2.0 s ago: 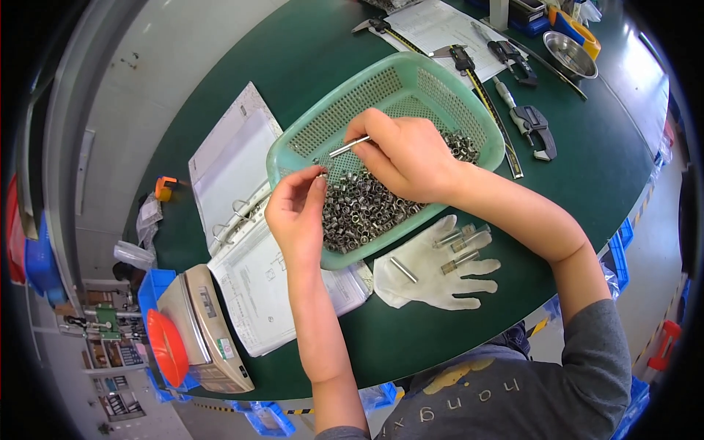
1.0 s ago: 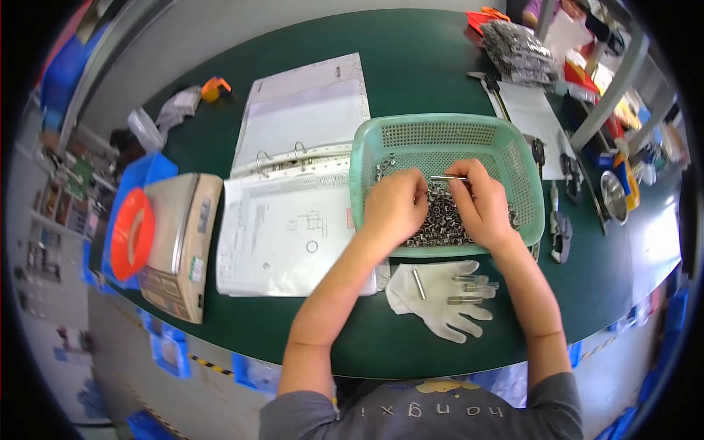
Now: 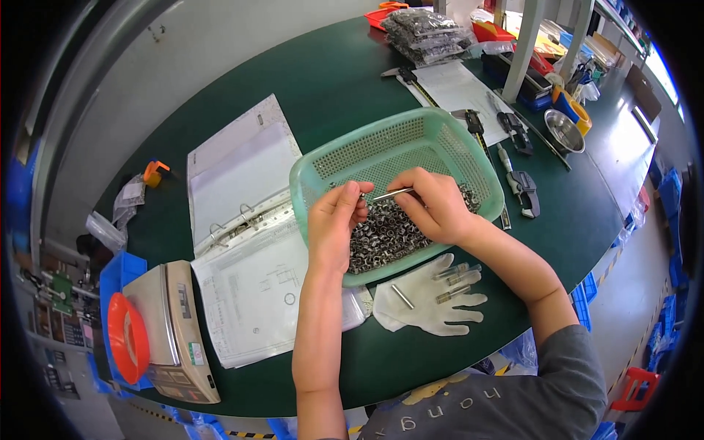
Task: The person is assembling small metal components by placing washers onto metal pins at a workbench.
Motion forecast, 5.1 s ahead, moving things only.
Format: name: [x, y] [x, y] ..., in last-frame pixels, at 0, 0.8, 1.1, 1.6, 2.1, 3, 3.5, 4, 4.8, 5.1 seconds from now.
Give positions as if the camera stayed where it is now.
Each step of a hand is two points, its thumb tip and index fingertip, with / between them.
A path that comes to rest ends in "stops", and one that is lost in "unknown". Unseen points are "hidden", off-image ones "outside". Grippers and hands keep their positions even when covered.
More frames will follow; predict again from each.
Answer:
steel pin: [391, 194] [387, 185] [389, 185] [387, 182] [389, 193] [389, 183] [391, 188] [394, 175] [393, 178] [387, 185]
small metal ring: hidden hidden [366, 185] [368, 184] [381, 194] [367, 188] [385, 190] hidden hidden hidden
left hand: [352, 183]/[369, 185] [370, 217]/[365, 217] [358, 181]/[356, 179] [366, 189]/[365, 177] [379, 196]/[374, 190] [371, 195]/[361, 181] [384, 197]/[378, 185] [378, 191]/[372, 191] [378, 189]/[371, 179] [382, 192]/[377, 176]
right hand: [401, 196]/[397, 186] [393, 189]/[394, 178] [397, 191]/[397, 179] [394, 188]/[397, 174] [392, 201]/[393, 186] [399, 187]/[403, 171] [395, 196]/[396, 180] [402, 183]/[401, 168] [401, 183]/[405, 169] [396, 192]/[395, 176]

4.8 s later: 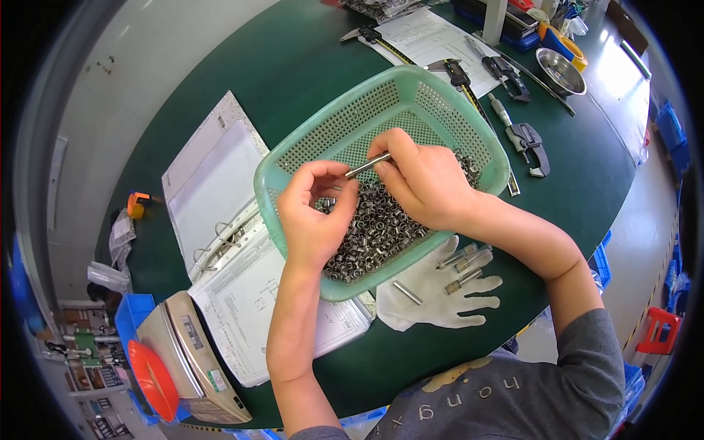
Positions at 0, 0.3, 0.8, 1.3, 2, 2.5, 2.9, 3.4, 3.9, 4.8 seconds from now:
steel pin: [368, 165] [364, 174] [350, 158] [360, 162] [374, 171] [365, 168] [364, 175] [368, 160] [366, 166] [365, 180]
left hand: [354, 181]/[343, 171] [359, 184]/[349, 166] [333, 163]/[330, 165] [344, 167]/[344, 166] [363, 198]/[359, 195] [340, 174]/[347, 170] [350, 184]/[343, 170] [365, 213]/[366, 206] [354, 196]/[352, 194] [354, 190]/[346, 174]
right hand: [379, 169]/[381, 151] [376, 181]/[371, 162] [419, 119]/[412, 109] [379, 164]/[371, 153] [389, 167]/[381, 160] [384, 167]/[375, 160] [374, 178]/[366, 168] [377, 164]/[375, 152] [376, 168]/[375, 157] [372, 186]/[365, 173]

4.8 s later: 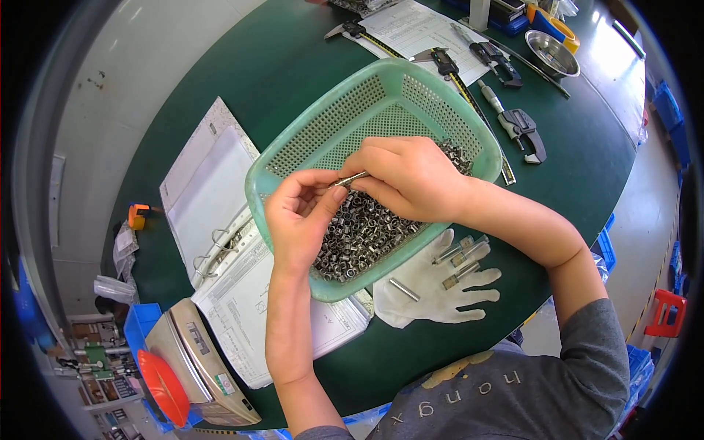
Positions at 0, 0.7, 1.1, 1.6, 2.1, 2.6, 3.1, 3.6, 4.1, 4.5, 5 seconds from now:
steel pin: [352, 178] [352, 165] [351, 180] [346, 176] [349, 177] [353, 158] [350, 170] [349, 176] [349, 180] [355, 178] [354, 173]
left hand: [342, 189]/[333, 174] [350, 213]/[349, 209] [323, 174]/[329, 170] [324, 179]/[328, 172] [330, 180]/[331, 172] [320, 178]/[322, 163] [326, 178]/[327, 175] [331, 176]/[324, 175] [329, 180]/[322, 178] [337, 183]/[333, 180] [333, 177]/[326, 175]
right hand: [359, 184]/[350, 171] [363, 169]/[359, 156] [363, 183]/[357, 170] [362, 182]/[356, 167] [362, 182]/[354, 167] [366, 162]/[361, 150] [366, 176]/[360, 164] [367, 180]/[361, 167] [361, 185]/[353, 171] [367, 184]/[357, 168] [369, 179]/[359, 162]

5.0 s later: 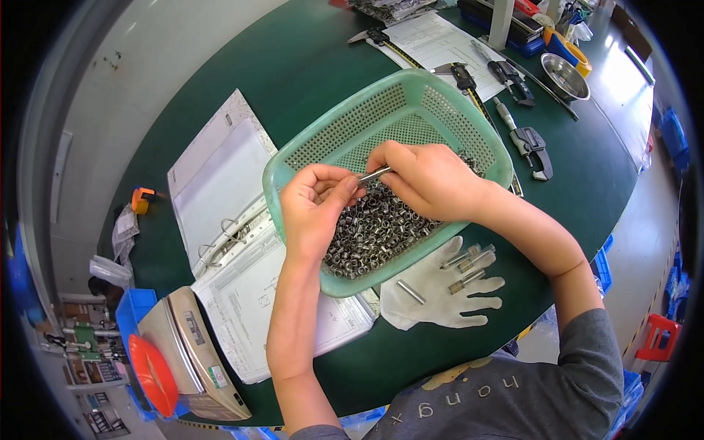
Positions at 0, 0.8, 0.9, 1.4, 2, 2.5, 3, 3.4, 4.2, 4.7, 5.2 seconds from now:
steel pin: [374, 175] [366, 183] [364, 176] [364, 173] [361, 186] [353, 167] [356, 173] [358, 166] [355, 165] [354, 165] [355, 170]
left hand: [353, 177]/[346, 175] [346, 172]/[344, 169] [343, 175]/[340, 168] [345, 184]/[346, 170] [353, 188]/[342, 180] [335, 174]/[328, 176] [338, 178]/[331, 180] [337, 170]/[331, 170] [343, 165]/[338, 166] [338, 175]/[338, 177] [352, 224]/[344, 211]
right hand: [388, 182]/[380, 165] [385, 187]/[376, 170] [379, 182]/[373, 164] [378, 178]/[372, 161] [369, 199]/[362, 177] [402, 141]/[398, 131] [401, 175]/[405, 158] outside [354, 192]/[350, 170] [361, 177]/[370, 169] [361, 179]/[371, 174]

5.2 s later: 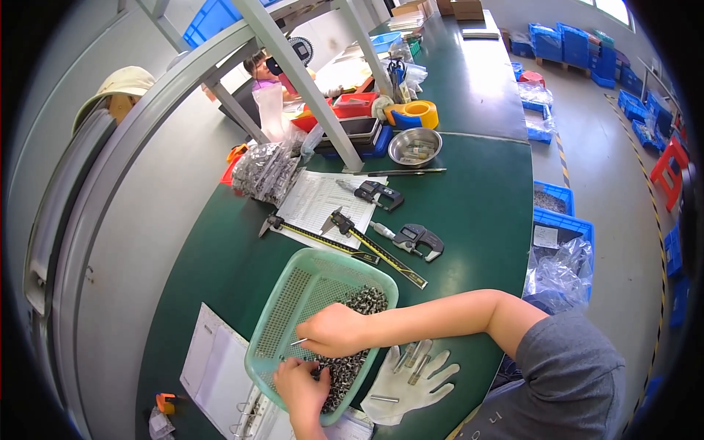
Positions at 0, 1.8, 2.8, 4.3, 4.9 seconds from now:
left hand: [326, 372]/[315, 366] [293, 341]/[288, 338] [275, 353]/[269, 348] [308, 378]/[301, 375] [286, 355]/[281, 348]
right hand: [305, 346]/[312, 337] [306, 345]/[307, 341] [290, 357]/[283, 344] [304, 357]/[296, 352] [302, 345]/[294, 340]

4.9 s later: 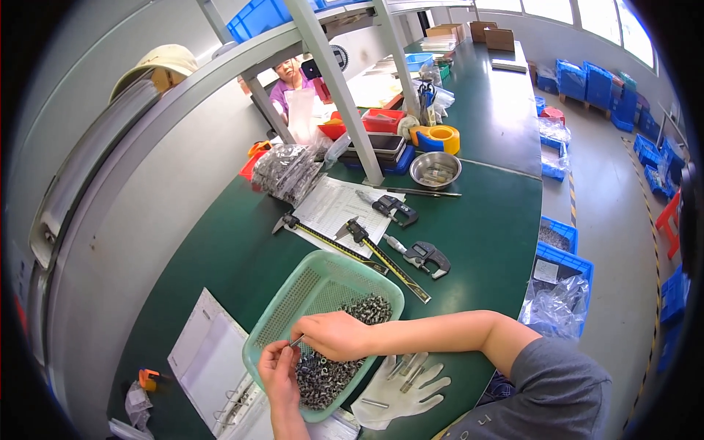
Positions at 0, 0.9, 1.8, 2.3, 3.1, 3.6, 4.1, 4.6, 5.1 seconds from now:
steel pin: [297, 340] [300, 348] hidden hidden [305, 350] [287, 344] [300, 344] [305, 357] [305, 354]
left hand: [286, 348]/[282, 342] [299, 354]/[292, 348] [296, 355]/[290, 348] [293, 351]/[287, 347] [299, 352]/[289, 345] [269, 349]/[278, 352] [280, 346]/[289, 351] [293, 356]/[306, 362] [322, 389]/[313, 387]
right hand: [304, 341]/[297, 335] [310, 348]/[301, 342] [307, 349]/[300, 345] [308, 343]/[302, 339] [308, 357]/[302, 348] [309, 341]/[305, 331] [312, 348]/[305, 339] [315, 357]/[320, 351] [314, 351]/[321, 345]

